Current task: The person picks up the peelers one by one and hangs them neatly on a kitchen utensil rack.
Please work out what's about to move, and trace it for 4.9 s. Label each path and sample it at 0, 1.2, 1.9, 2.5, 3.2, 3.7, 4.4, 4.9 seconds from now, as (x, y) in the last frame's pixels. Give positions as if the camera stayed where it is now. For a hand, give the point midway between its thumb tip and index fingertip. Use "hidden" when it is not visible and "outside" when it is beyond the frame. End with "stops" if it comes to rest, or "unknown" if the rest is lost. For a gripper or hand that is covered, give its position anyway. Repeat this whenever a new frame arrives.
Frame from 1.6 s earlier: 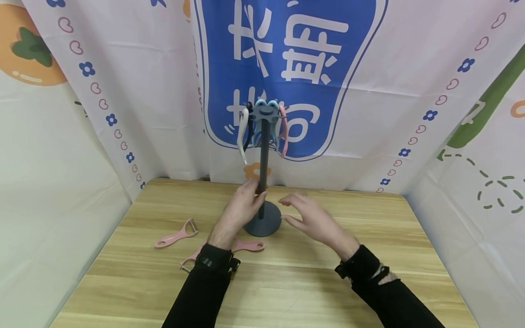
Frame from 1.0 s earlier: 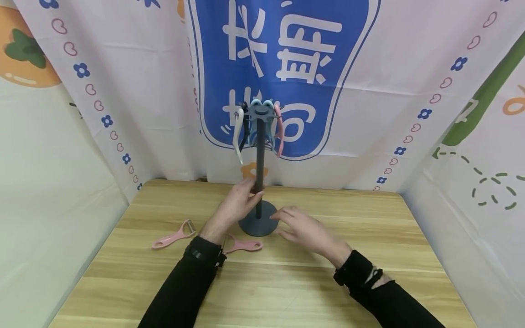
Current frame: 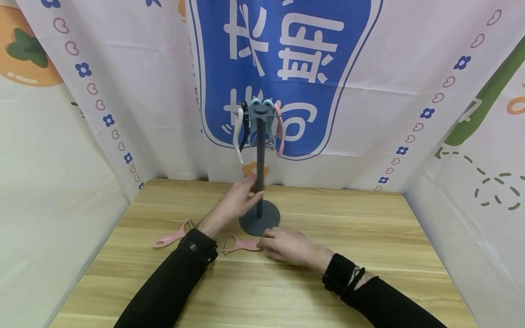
pink peeler: (243, 244) (261, 247) (269, 237) (277, 246) (273, 245) (271, 246) (271, 232) (273, 220)
right hand: (254, 251) (261, 241) (248, 258) (268, 238) (267, 249) (266, 249) (265, 234) (268, 222)

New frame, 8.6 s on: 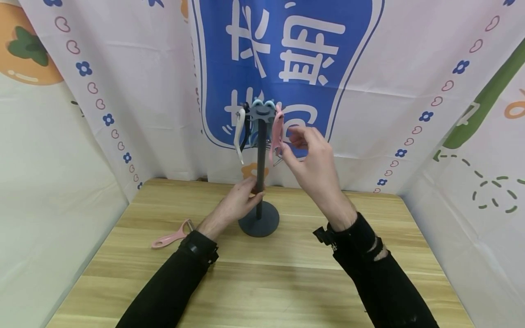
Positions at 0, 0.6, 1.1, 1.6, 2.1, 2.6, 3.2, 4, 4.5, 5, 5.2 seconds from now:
pink peeler: (174, 237) (174, 237) (174, 237) (174, 237) (174, 237) (174, 237) (188, 224) (194, 228) (195, 228) (192, 225) (192, 223)
left hand: (257, 192) (257, 191) (257, 190) (251, 189) (226, 191) (204, 197) (179, 226) (187, 230) (188, 228) (176, 228) (181, 231)
right hand: (279, 139) (283, 162) (283, 176) (283, 187) (284, 195) (285, 201) (286, 203) stops

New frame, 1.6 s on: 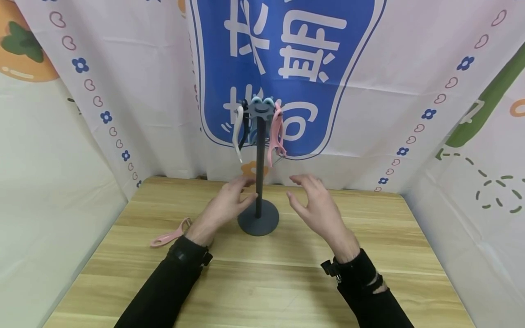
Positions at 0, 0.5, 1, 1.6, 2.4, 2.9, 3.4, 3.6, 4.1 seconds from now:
pink peeler: (173, 236) (173, 236) (173, 236) (184, 224) (190, 229) (191, 229) (187, 226) (188, 224) (188, 229)
left hand: (250, 188) (225, 189) (202, 196) (177, 225) (186, 229) (186, 227) (175, 227) (180, 230) (174, 236)
right hand: (282, 186) (284, 195) (284, 200) (286, 202) stops

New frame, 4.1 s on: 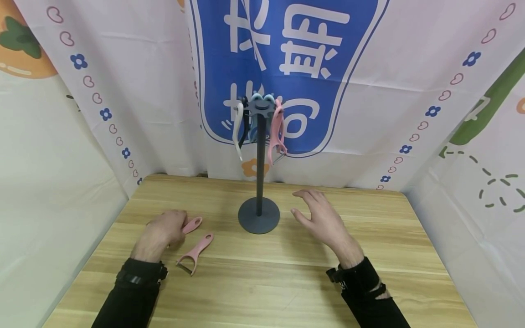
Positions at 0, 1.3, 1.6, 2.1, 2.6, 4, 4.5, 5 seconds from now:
pink peeler: (187, 229) (197, 204) (201, 197) (209, 184) (213, 174) (237, 133) (240, 130) (242, 133)
left hand: (174, 234) (194, 205) (196, 197) (202, 186) (205, 175) (229, 139) (232, 135) (233, 137)
right hand: (286, 202) (277, 212) (274, 214) (275, 212) (281, 206) (300, 196) unknown

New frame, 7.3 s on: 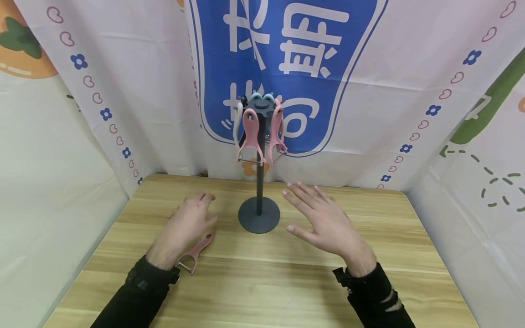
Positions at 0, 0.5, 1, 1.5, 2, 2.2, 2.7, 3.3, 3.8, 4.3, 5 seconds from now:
pink peeler: (197, 251) (196, 252) (197, 251) (204, 240) (215, 221) (219, 215) (224, 198) (231, 185) (239, 175) (251, 162) (261, 138)
left hand: (209, 206) (202, 227) (200, 239) (204, 232) (210, 216) (216, 208) (219, 194) (227, 181) (235, 169) (246, 157) (256, 133)
right hand: (278, 208) (277, 210) (277, 211) (278, 209) (281, 208) (282, 206) (285, 201) (291, 196) (295, 194) unknown

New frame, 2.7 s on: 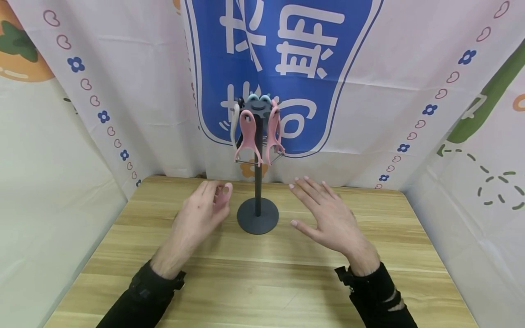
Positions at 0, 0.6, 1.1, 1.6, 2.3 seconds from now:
pink peeler: (221, 200) (228, 186) (235, 176) (245, 163) (255, 139)
left hand: (217, 195) (225, 182) (233, 170) (243, 158) (253, 134)
right hand: (283, 202) (289, 196) (293, 194) unknown

